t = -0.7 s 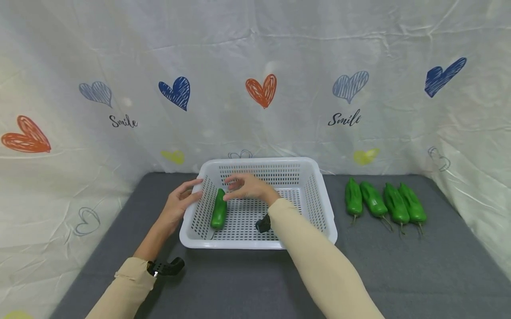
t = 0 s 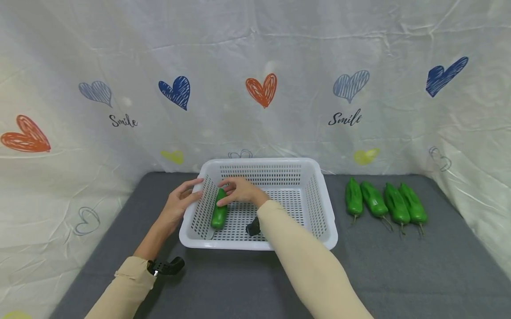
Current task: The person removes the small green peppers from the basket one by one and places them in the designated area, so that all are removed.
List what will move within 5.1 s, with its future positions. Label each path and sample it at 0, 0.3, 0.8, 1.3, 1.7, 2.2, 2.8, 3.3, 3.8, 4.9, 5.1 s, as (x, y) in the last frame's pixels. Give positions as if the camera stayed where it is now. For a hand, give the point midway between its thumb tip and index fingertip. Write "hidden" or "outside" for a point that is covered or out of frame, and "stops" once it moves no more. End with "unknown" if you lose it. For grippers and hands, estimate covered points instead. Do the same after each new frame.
small green pepper: (220, 210) (220, 212) (219, 210) (219, 206) (221, 201) (228, 195) (235, 191) (244, 186) (253, 179) (300, 167) (312, 168)
right hand: (215, 195) (216, 197) (215, 193) (213, 187) (215, 182) (222, 176) (230, 169) (240, 164) (248, 157) (298, 144) (310, 144)

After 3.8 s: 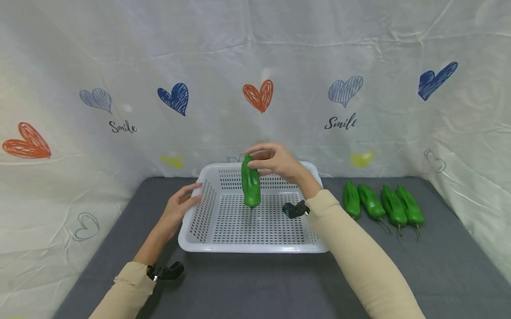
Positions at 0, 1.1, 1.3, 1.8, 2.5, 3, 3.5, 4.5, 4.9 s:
small green pepper: (251, 183) (297, 170) (308, 171) (341, 174) (383, 197) (406, 205) (426, 208) (437, 211) (434, 210)
right hand: (246, 160) (294, 147) (306, 147) (342, 151) (387, 174) (408, 181) (424, 183) (430, 187) (428, 186)

